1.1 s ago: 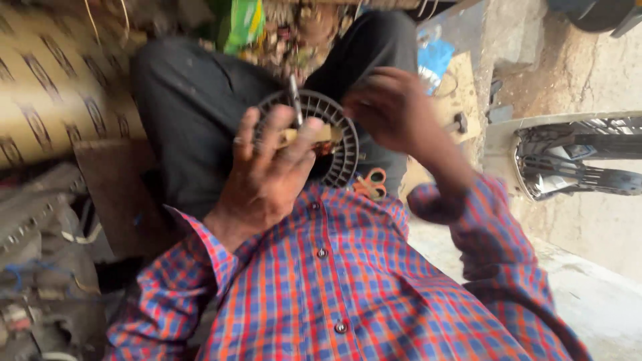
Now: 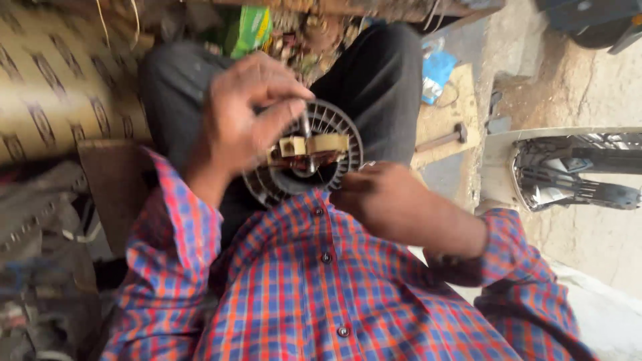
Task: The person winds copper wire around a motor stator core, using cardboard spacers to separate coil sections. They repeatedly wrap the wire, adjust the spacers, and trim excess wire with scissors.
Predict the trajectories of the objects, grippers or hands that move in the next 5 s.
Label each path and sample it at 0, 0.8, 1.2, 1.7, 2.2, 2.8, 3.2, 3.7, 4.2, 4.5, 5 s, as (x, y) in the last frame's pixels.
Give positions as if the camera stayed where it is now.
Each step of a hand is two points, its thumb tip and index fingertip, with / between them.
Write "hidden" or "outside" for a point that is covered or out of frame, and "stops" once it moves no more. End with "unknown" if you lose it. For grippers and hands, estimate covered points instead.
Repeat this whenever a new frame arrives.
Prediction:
motor stator with shaft and cardboard spacers: (307, 149) (309, 144) (305, 150) (303, 147) (305, 145) (305, 140) (305, 139) (307, 140) (306, 134) (318, 136) (318, 145)
thin copper wire: hidden hidden hidden hidden (332, 112) (391, 135) (392, 134) hidden hidden hidden hidden
left hand: (321, 122)/(327, 115) (304, 161)/(314, 157) (331, 114)/(330, 107) (326, 114)/(321, 106) (302, 158)/(289, 119) (308, 151)/(284, 99) (311, 150)/(288, 97) (325, 151)/(328, 139) (294, 151)/(282, 112) (299, 128)/(294, 99) (300, 136)/(286, 102)
right hand: (340, 193)/(335, 183) (350, 115)/(350, 111) (337, 188)/(335, 180) (328, 128)/(342, 127) (340, 84)/(341, 83) (320, 161)/(320, 139) (319, 159)/(317, 135) (332, 141)/(319, 135) (316, 149)/(317, 133) (338, 131)/(321, 126) (329, 140)/(315, 134)

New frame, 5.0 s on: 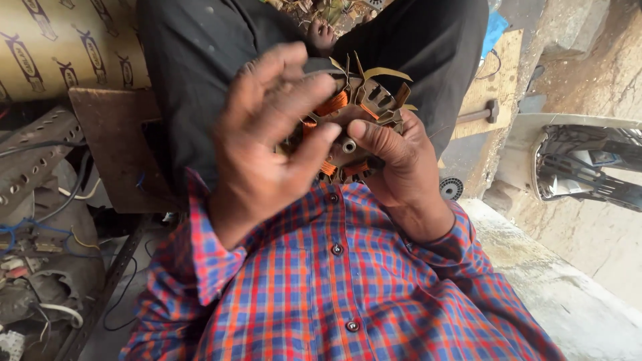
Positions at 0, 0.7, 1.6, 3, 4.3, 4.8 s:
motor stator with shaft and cardboard spacers: (346, 128) (338, 134) (335, 130) (329, 126) (331, 130) (333, 132)
thin copper wire: hidden (433, 123) hidden (360, 86) hidden (439, 100)
left hand: (329, 121)/(317, 78) (340, 149)/(320, 149) (337, 147)/(341, 134) (359, 82)/(350, 67) (338, 139)/(316, 75) (337, 145)/(318, 83)
right hand: (360, 126)/(343, 114) (339, 156)/(339, 126) (369, 119)/(361, 109) (349, 98)/(364, 99) (371, 135)/(375, 89) (350, 149)/(361, 112)

